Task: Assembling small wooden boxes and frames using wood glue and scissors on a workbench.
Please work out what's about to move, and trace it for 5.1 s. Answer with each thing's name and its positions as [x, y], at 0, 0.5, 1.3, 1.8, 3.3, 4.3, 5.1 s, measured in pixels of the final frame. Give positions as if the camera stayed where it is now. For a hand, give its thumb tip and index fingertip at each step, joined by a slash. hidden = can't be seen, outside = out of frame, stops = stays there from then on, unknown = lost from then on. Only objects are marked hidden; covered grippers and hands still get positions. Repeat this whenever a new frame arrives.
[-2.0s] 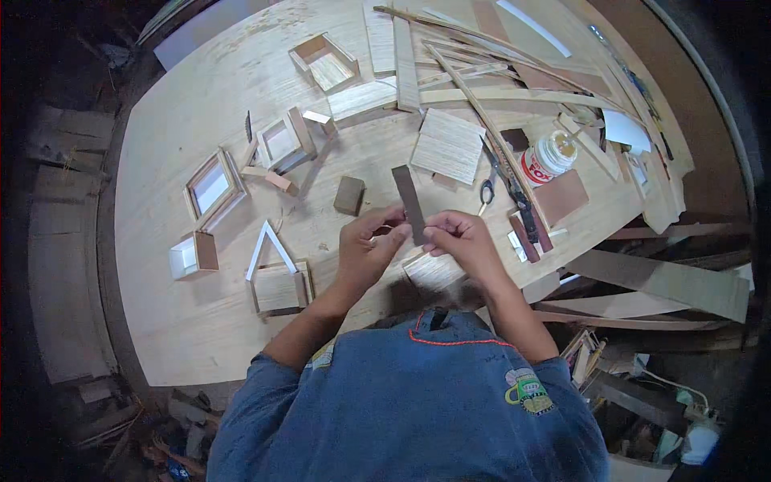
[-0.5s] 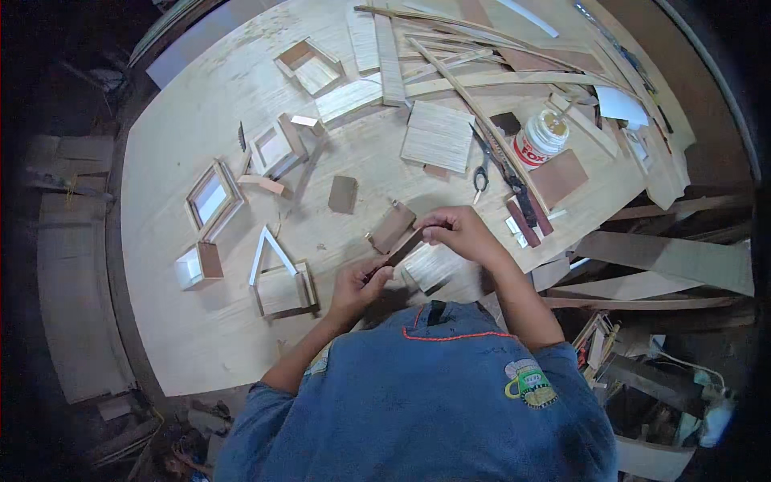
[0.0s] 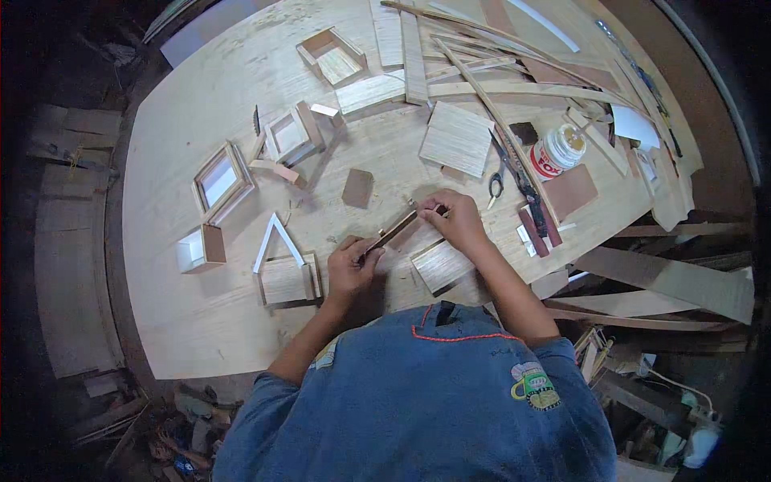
short flat brown wooden strip: [393, 231] [392, 230] [393, 228] [392, 227] [424, 224] [474, 201] [453, 237]
left hand: [379, 250]/[376, 242] [377, 248]/[373, 242] [380, 245]/[376, 239] [381, 244]/[377, 238] [415, 238]/[420, 230] [459, 192]/[465, 183] [463, 242]/[466, 237]
right hand: [422, 214]/[425, 207] [421, 213]/[424, 203] [428, 210]/[432, 202] [427, 209]/[430, 202] [432, 240]/[437, 234] [472, 190]/[459, 196] [535, 208]/[544, 203]

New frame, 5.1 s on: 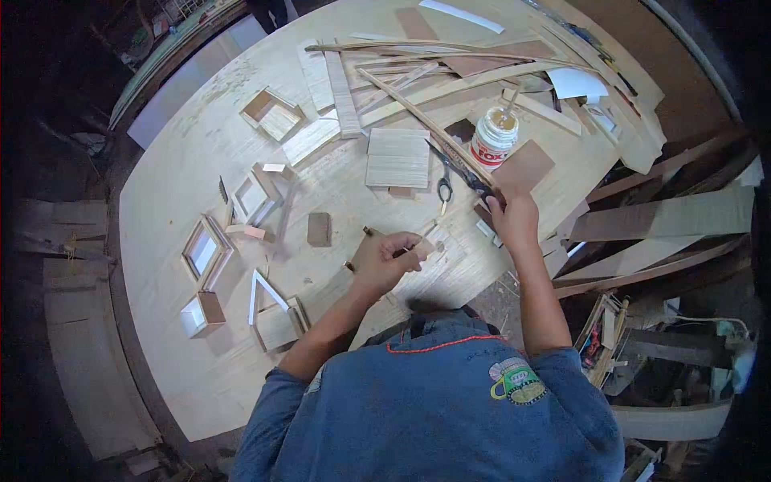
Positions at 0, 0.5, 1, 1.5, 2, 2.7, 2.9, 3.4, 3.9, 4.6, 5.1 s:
short flat brown wooden strip: [412, 252] [408, 270] [397, 280] [389, 284] [417, 278] [354, 258] [329, 232] [342, 231] [349, 229] [355, 232] [356, 231]
orange hacksaw blade with black handle: [472, 177] [472, 181] [472, 180] [468, 174] [475, 193] [468, 231] [460, 225] [475, 223] [479, 211] stops
left hand: [421, 254]/[425, 248] [418, 268]/[419, 263] [401, 281]/[405, 273] [391, 276]/[395, 268] [420, 274]/[417, 267] [355, 250]/[354, 241] [330, 220]/[326, 216] [344, 226]/[337, 224] [347, 224]/[345, 221] [355, 226]/[351, 223] [358, 225]/[352, 223]
right hand: [489, 200]/[497, 192] [482, 203]/[492, 186] [484, 204]/[493, 191] [482, 191]/[486, 181] [501, 247]/[500, 244] [491, 296]/[492, 285] [487, 293]/[486, 284] [495, 288]/[495, 278] [496, 280]/[497, 269] stops

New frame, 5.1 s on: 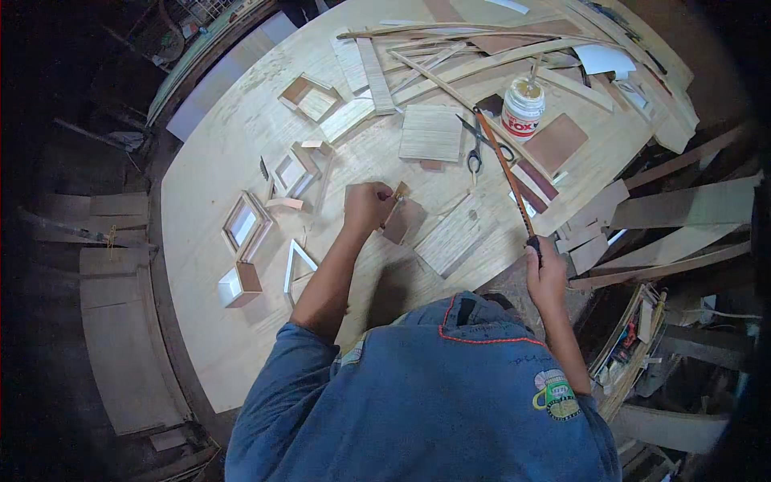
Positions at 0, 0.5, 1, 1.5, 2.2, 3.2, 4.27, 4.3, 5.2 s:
short flat brown wooden strip: [393, 204] [451, 219] [460, 229] [463, 236] [454, 240] stops
orange hacksaw blade with black handle: [511, 181] [473, 192] [471, 221] [472, 222] [460, 231] stops
left hand: [394, 197]/[389, 196] [449, 217]/[448, 213] [464, 230]/[462, 221] [470, 238]/[468, 228] [458, 246]/[457, 237] stops
right hand: [531, 249]/[534, 239] [507, 260]/[510, 246] [494, 279]/[500, 267] [495, 280]/[501, 274] [477, 293]/[486, 289] [472, 293]/[479, 290] [473, 296]/[477, 290] [472, 293]/[477, 288] [471, 288]/[476, 286]

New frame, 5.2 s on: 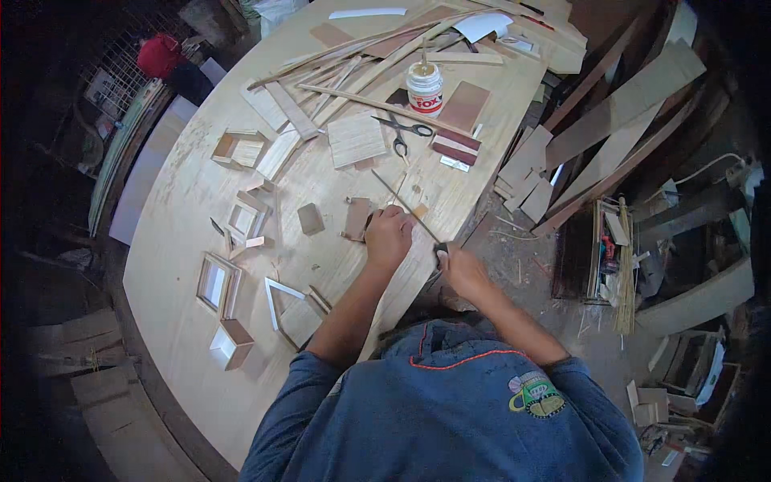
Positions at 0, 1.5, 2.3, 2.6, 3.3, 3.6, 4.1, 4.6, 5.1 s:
orange hacksaw blade with black handle: [411, 212] [400, 204] [402, 204] [404, 204] [407, 207] [403, 200] [406, 208] [406, 204] [401, 196]
right hand: [443, 256]/[447, 253] [440, 264]/[426, 231] [433, 256]/[419, 221] [434, 258]/[422, 225] [449, 267]/[435, 231] [436, 259]/[425, 222] [445, 269]/[431, 233] [443, 263]/[428, 225] [435, 248]/[424, 215]

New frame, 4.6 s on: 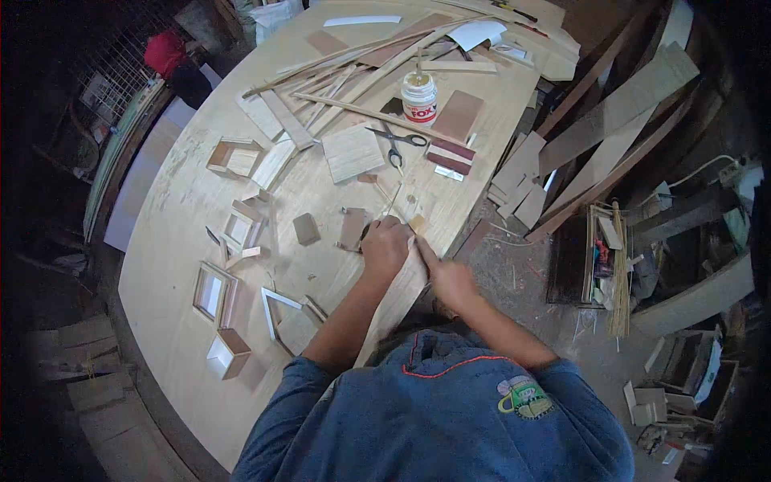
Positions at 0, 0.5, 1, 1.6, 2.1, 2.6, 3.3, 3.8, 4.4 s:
short flat brown wooden strip: [408, 228] [408, 230] [403, 234] [411, 228] [413, 226] [399, 220] [354, 206] [352, 199] [357, 194]
orange hacksaw blade with black handle: [400, 214] [395, 207] [401, 159] stops
black-handled scissors: [390, 135] [390, 135] [390, 135] [390, 135] [390, 135] [390, 135] [390, 135] [387, 139] [357, 104]
small brown wood offcut: hidden hidden hidden hidden [431, 216] [416, 209] hidden hidden hidden
left hand: [405, 233]/[406, 233] [405, 237]/[404, 234] [407, 237]/[397, 231] [405, 236]/[404, 235] [416, 235]/[410, 237] [404, 221]/[407, 232] [355, 205]/[364, 208] [354, 197]/[360, 193] [361, 196]/[369, 194]
right hand: [438, 273]/[423, 236] [430, 258]/[418, 226] [421, 204]/[427, 193] [418, 229]/[417, 228] [426, 228]/[426, 230] [416, 222]/[417, 231] [406, 159]/[411, 153] [403, 146]/[402, 144] [385, 108]/[375, 100]

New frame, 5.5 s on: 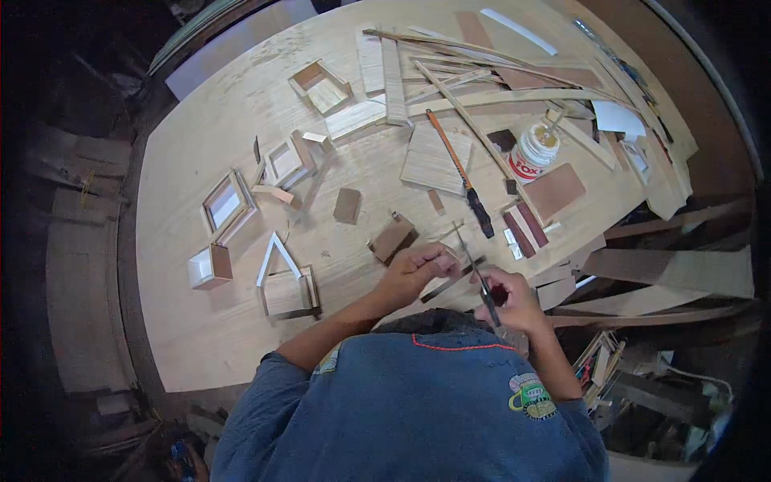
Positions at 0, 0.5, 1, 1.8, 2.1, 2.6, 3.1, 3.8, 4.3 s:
short flat brown wooden strip: [443, 255] [439, 270] [433, 272] [452, 256] [434, 243] [437, 251] [438, 257] [442, 261] [443, 264]
black-handled scissors: [477, 275] [466, 293] [458, 292] [525, 257] [496, 270] [468, 292] [470, 295] stops
left hand: [450, 262]/[455, 271] [445, 284]/[444, 286] [435, 284]/[434, 292] [450, 269]/[451, 242] [437, 249]/[445, 254] [437, 261]/[444, 261] [436, 269]/[445, 270] [444, 276]/[451, 276] [444, 273]/[451, 274]
right hand: [474, 317]/[473, 274] [459, 336]/[470, 284] [462, 336]/[472, 297] [471, 267]/[487, 254] [471, 292]/[483, 276] [449, 335]/[467, 294] [445, 335]/[465, 293] [454, 342]/[475, 299] [454, 331]/[482, 314]

